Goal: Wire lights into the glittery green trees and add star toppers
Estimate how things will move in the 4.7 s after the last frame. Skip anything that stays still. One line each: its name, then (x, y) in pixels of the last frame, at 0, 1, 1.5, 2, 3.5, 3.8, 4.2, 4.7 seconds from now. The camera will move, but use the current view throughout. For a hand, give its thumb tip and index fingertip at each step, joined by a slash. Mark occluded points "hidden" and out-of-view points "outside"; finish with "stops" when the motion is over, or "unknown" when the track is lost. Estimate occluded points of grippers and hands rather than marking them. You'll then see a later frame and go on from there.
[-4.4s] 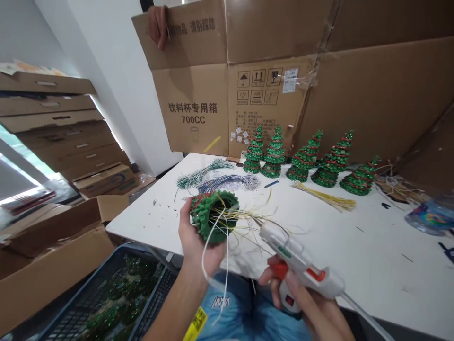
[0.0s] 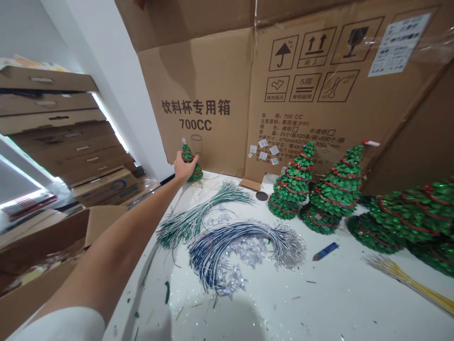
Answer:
left hand: (193, 155)/(188, 152) (181, 157)/(172, 153) unknown

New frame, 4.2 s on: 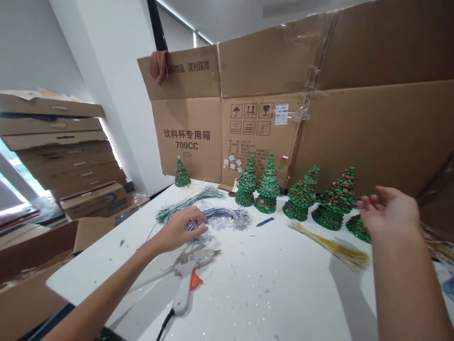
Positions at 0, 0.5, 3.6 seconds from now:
left hand: (208, 227)/(207, 227) (245, 225)/(243, 222) (226, 138)/(225, 137)
right hand: (378, 185)/(376, 188) (393, 185)/(405, 190) unknown

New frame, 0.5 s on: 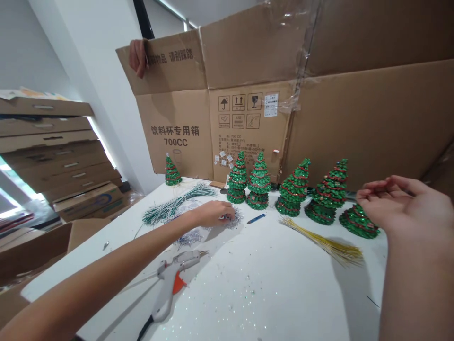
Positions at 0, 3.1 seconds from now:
left hand: (233, 225)/(232, 221) (207, 133)/(207, 132)

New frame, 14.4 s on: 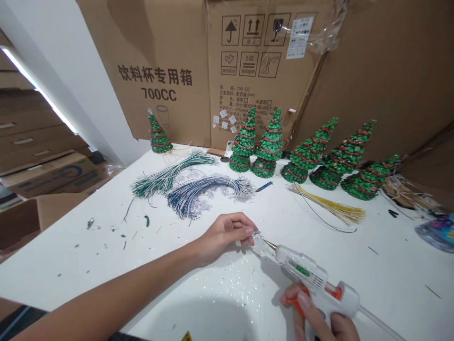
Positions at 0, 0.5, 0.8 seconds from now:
small clear star topper: (258, 243) (241, 210) (233, 203)
left hand: (258, 230)/(254, 234) (241, 208)/(239, 212) (233, 201)/(231, 202)

